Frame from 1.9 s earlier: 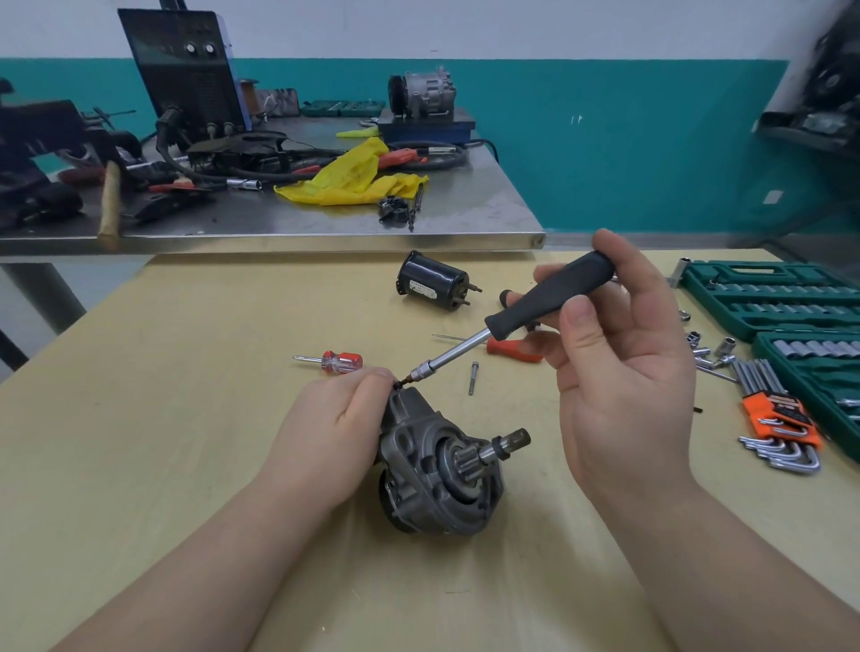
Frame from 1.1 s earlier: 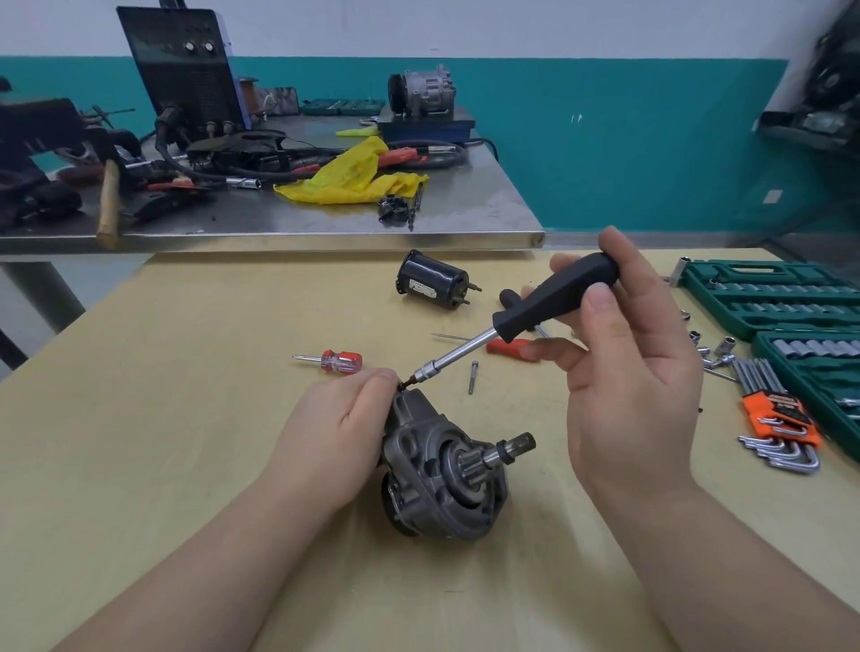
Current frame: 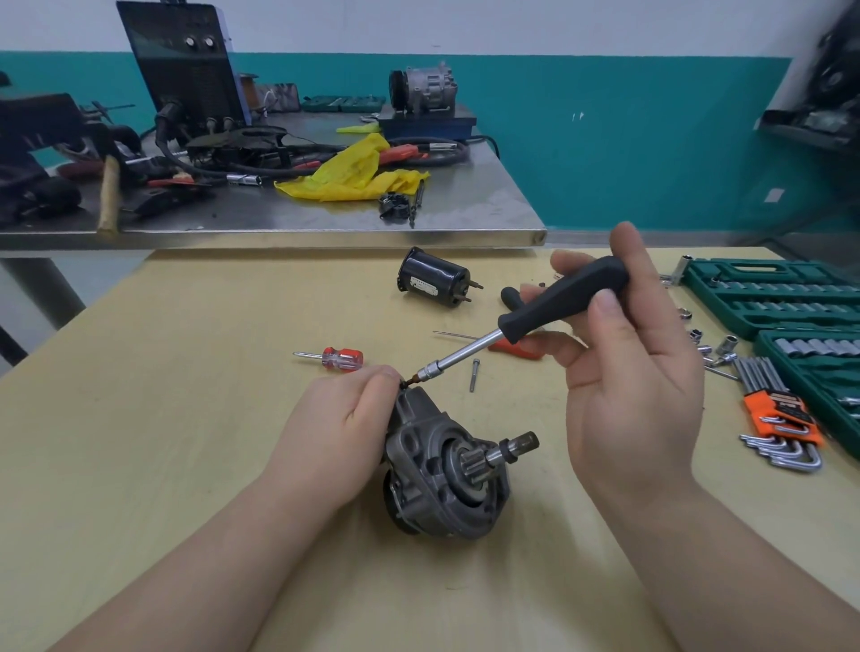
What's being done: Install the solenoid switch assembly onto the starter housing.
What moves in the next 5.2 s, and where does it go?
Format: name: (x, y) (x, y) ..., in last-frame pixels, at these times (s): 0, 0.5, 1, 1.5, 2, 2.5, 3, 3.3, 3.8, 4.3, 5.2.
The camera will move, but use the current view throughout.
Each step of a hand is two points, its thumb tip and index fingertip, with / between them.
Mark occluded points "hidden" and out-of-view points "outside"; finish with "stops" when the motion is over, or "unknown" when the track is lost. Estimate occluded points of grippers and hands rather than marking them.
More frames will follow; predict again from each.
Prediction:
left hand: (384, 377)/(368, 414) (383, 377)/(365, 411) (386, 376)/(371, 416) (384, 377)/(368, 415) (396, 365)/(373, 420) (394, 371)/(370, 418) (389, 357)/(371, 418) (388, 370)/(368, 414) (386, 376)/(368, 415) stops
right hand: (602, 294)/(617, 237) (603, 293)/(617, 233) (600, 293)/(617, 228) (590, 296)/(612, 266) (583, 303)/(602, 238) (579, 285)/(608, 240) (581, 281)/(608, 238) (564, 293)/(603, 233) (567, 289)/(600, 236) (561, 293)/(589, 225) (592, 294)/(601, 229)

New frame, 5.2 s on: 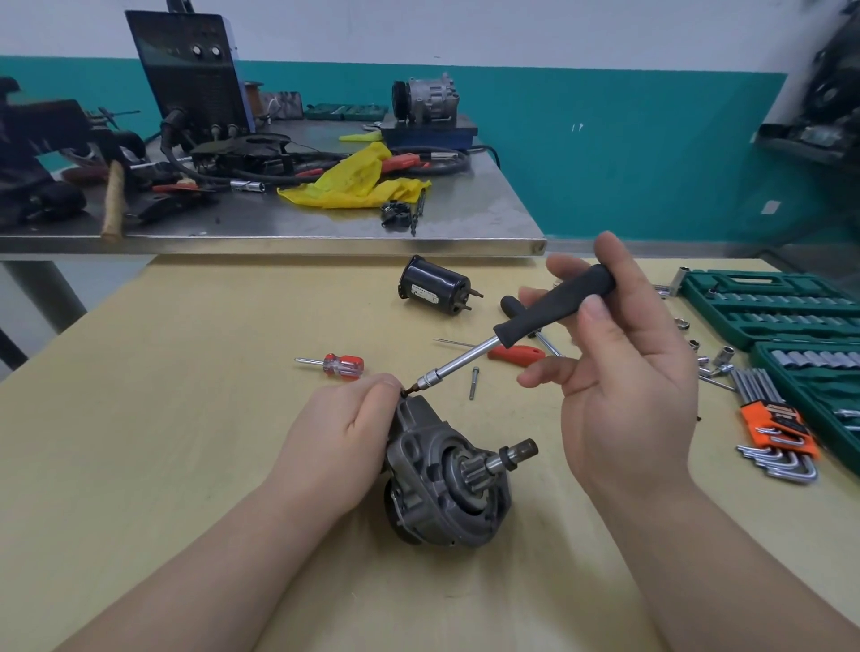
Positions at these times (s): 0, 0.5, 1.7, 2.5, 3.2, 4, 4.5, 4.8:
right hand: (591, 306)/(600, 243) (581, 312)/(599, 245) (567, 299)/(595, 264) (545, 297)/(588, 249) (573, 298)/(593, 243) (543, 308)/(577, 249) (549, 313)/(583, 229) (547, 301)/(589, 256)

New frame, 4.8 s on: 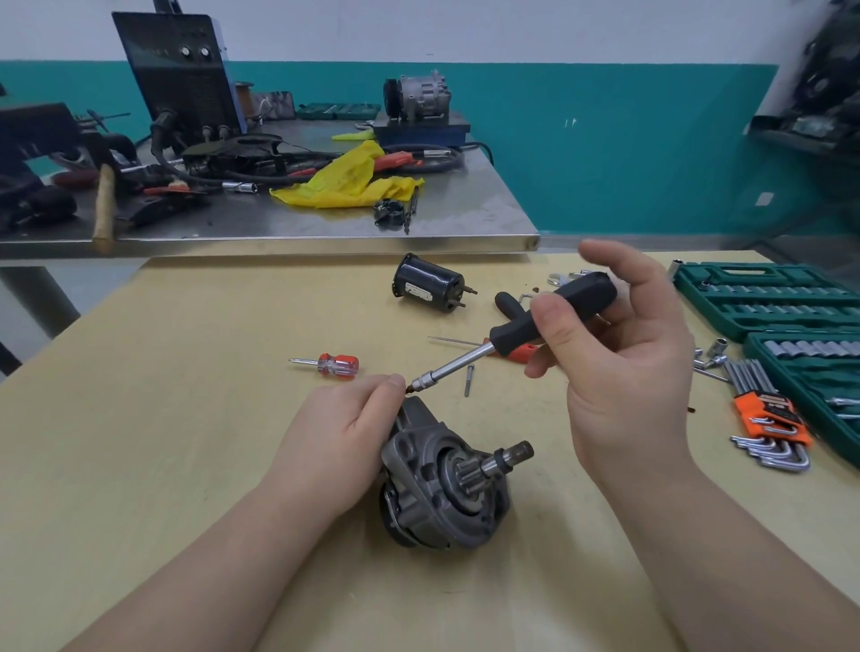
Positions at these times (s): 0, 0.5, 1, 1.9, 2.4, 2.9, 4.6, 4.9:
black-handled bit driver: (516, 332) (499, 327) (512, 328) (506, 323) (508, 329) (511, 323) (581, 331) (576, 329)
gray starter body with solenoid: (438, 481) (434, 481) (437, 489) (437, 486) (438, 491) (438, 492) (439, 503) (413, 442)
left hand: (395, 375)/(370, 419) (387, 361)/(373, 421) (400, 379)/(372, 424) (398, 377)/(373, 425) (397, 380)/(371, 423) (395, 378)/(374, 426) (423, 393)/(385, 439) (386, 360)/(381, 402)
right hand: (537, 296)/(577, 250) (531, 319)/(551, 236) (535, 291)/(559, 248) (526, 297)/(564, 262) (533, 298)/(554, 260) (534, 267)/(547, 271) (601, 354)/(590, 324) (565, 327)/(550, 314)

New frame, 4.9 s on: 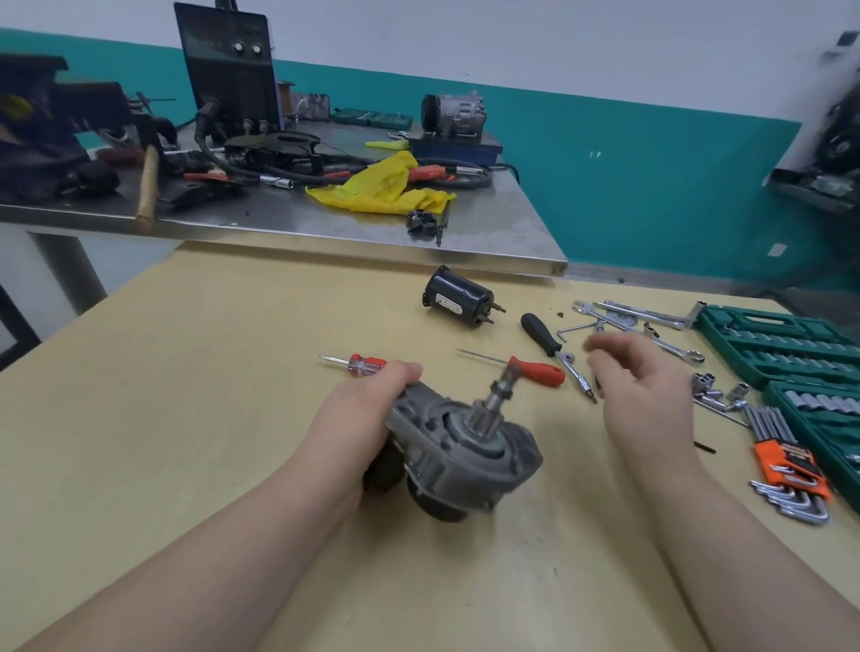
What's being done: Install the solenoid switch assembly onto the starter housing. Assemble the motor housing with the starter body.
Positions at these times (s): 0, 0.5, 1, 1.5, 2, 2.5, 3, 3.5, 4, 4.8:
gray starter body with solenoid: (450, 450) (432, 416) (460, 413) (468, 445) (416, 428) (371, 382) (384, 382) (380, 392) (388, 405) (406, 430)
black cylindrical motor housing: (460, 296) (460, 296) (460, 296) (460, 296) (460, 296) (450, 294) (456, 270) (540, 389) (533, 393) (497, 415)
right hand: (598, 355)/(585, 341) (478, 426)/(490, 355) (529, 376)/(523, 357) (523, 385)/(501, 363) (470, 311)/(452, 314) (428, 313)/(465, 292) (441, 279)/(447, 268) (554, 379)/(502, 365) (514, 430)/(523, 350) (479, 456)/(476, 377)

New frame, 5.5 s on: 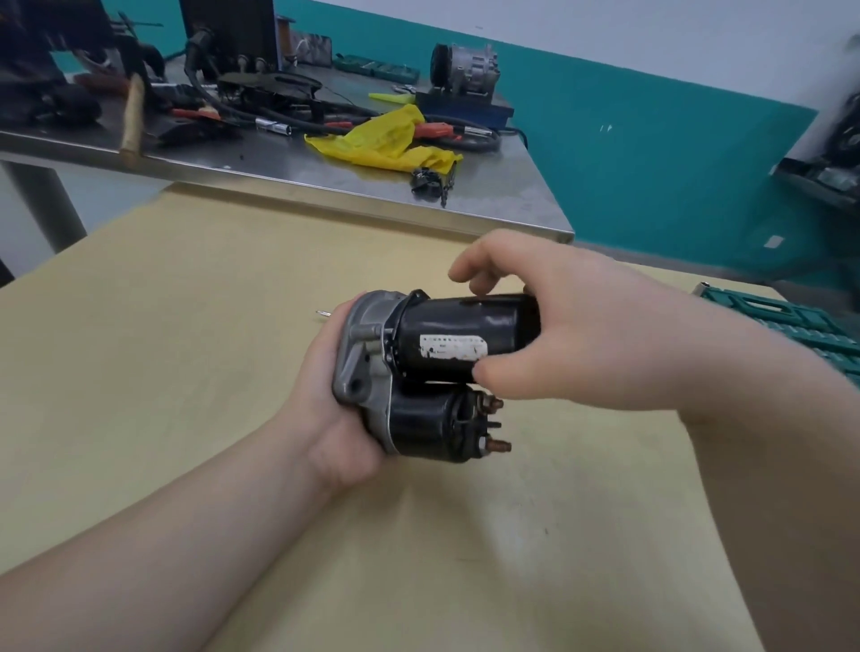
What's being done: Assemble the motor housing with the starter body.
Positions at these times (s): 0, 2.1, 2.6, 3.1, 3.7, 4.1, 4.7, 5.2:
gray starter body with solenoid: (383, 383) (344, 346) (402, 359) (403, 361) (467, 329) (521, 362) (581, 305) (592, 307)
black cylindrical motor housing: (460, 339) (401, 267) (495, 352) (495, 357) (518, 370) (515, 423) (577, 383) (578, 379)
left hand: (393, 294)/(425, 323) (313, 259)/(401, 273) (383, 277)/(415, 268) (398, 280)/(428, 269) (587, 249)/(567, 188) (670, 334)/(618, 264) (430, 288)/(432, 287) (395, 359)/(401, 373)
right hand: (473, 372)/(446, 280) (404, 277)/(401, 205) (501, 396)/(498, 316) (502, 389)/(501, 315) (474, 385)/(484, 321) (472, 393)/(490, 342) (538, 352)/(570, 315) (552, 338)/(586, 309)

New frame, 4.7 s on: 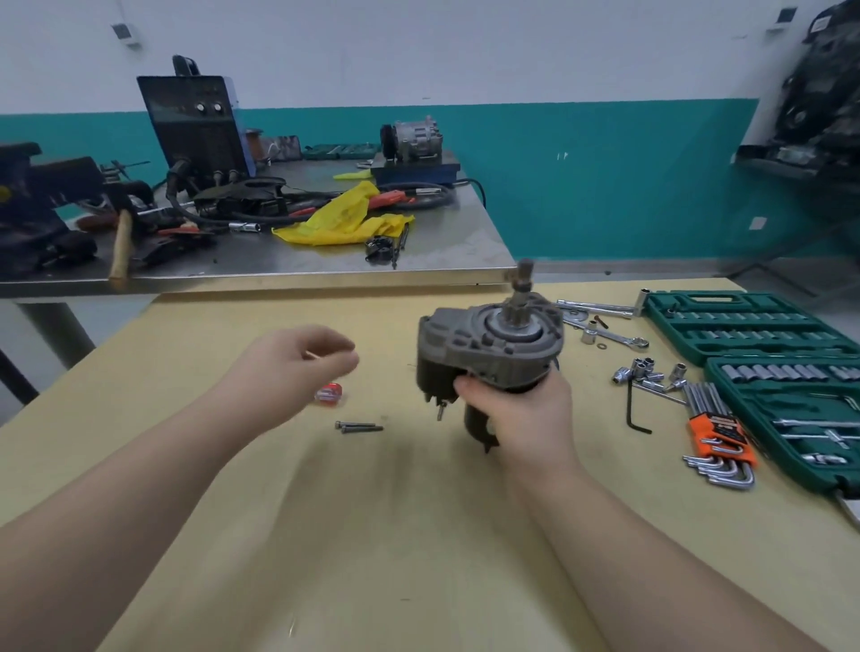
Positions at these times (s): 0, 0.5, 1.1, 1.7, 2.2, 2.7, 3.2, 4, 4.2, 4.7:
gray starter body with solenoid: (486, 343) (505, 341) (517, 338) (471, 359) (438, 363) stops
black cylindrical motor housing: (494, 414) (504, 409) (511, 403) (479, 426) (447, 428) (444, 427) stops
long steel bolt: (441, 410) (441, 410) hidden hidden hidden (364, 402) (366, 402) (360, 405) (359, 404) (357, 393)
pair of long steel bolts: (359, 428) (382, 428) hidden hidden hidden (363, 405) (365, 407) (357, 413) (358, 412) (351, 405)
left hand: (353, 354)/(356, 352) (350, 418)/(360, 430) (428, 405)/(446, 404) (369, 399)/(388, 394) (349, 405)/(354, 415) (354, 398)/(368, 401) (352, 403)/(360, 396) (351, 395)/(353, 396) (351, 417)/(346, 419) (338, 392)/(340, 397)
right hand: (458, 391)/(478, 354) (475, 376)/(503, 343) (487, 365)/(517, 340) (443, 403)/(460, 362) (413, 406)/(425, 365) (411, 404)/(421, 362) (414, 405)/(420, 362) (411, 404)/(418, 357) stops

